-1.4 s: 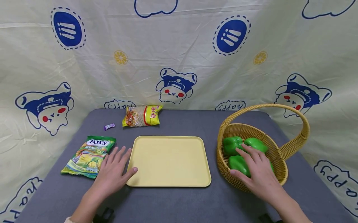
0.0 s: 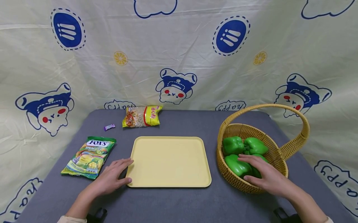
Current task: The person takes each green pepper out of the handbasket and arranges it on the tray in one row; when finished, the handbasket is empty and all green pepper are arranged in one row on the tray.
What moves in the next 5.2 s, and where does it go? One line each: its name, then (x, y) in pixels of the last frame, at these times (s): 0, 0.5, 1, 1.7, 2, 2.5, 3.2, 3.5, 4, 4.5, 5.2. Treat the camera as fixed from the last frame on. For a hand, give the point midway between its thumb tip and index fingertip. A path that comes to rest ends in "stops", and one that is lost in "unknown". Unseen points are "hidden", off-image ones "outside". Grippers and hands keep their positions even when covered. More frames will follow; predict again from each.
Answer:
green bell pepper: (238, 165) (236, 164) (235, 163) (234, 161) (234, 160) (237, 163) (239, 167) (241, 168) (243, 170) (240, 167) (238, 167)
right hand: (244, 166) (240, 164) (238, 161) (236, 153) (236, 150) (238, 150) (243, 161) (246, 167) (244, 171) (238, 166) (238, 167)

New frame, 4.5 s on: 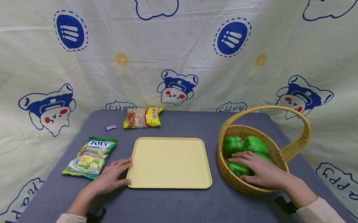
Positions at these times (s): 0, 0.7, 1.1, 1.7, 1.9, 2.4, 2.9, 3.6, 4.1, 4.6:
green bell pepper: (241, 168) (240, 168) (239, 165) (239, 155) (236, 153) (219, 154) (191, 154) (165, 157) (154, 157) (145, 161)
right hand: (239, 167) (239, 169) (240, 165) (243, 152) (240, 151) (225, 151) (200, 151) (173, 155) (162, 155) (153, 159)

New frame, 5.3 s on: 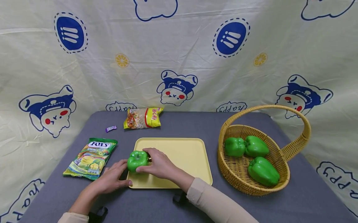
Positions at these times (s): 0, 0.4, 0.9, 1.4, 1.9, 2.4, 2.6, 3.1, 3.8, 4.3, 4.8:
right hand: (146, 158) (145, 158) (149, 157) (164, 157) (187, 154) (214, 156) (222, 157) (244, 158) (259, 161) stops

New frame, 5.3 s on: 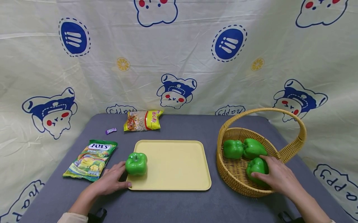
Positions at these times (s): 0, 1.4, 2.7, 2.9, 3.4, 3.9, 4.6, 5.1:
green bell pepper: (258, 171) (239, 161) (197, 155) (191, 154) (179, 156) (170, 157) (162, 160) (159, 161)
right hand: (260, 163) (243, 157) (204, 152) (199, 151) (187, 153) (178, 154) (172, 157) (169, 158)

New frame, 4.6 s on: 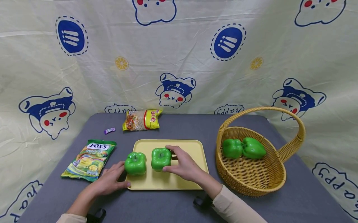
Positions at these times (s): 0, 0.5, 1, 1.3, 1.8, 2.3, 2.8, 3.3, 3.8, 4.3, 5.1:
right hand: (171, 157) (168, 158) (167, 158) (166, 159) (166, 159) (170, 158) (178, 156) (191, 153) (211, 148) (229, 146) (248, 139)

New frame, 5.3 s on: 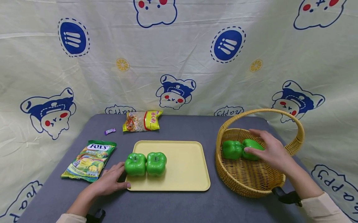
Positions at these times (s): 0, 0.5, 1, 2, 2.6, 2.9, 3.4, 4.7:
right hand: (252, 138) (253, 132) (252, 133) (250, 142) (249, 144) (249, 145) (252, 141) (257, 138)

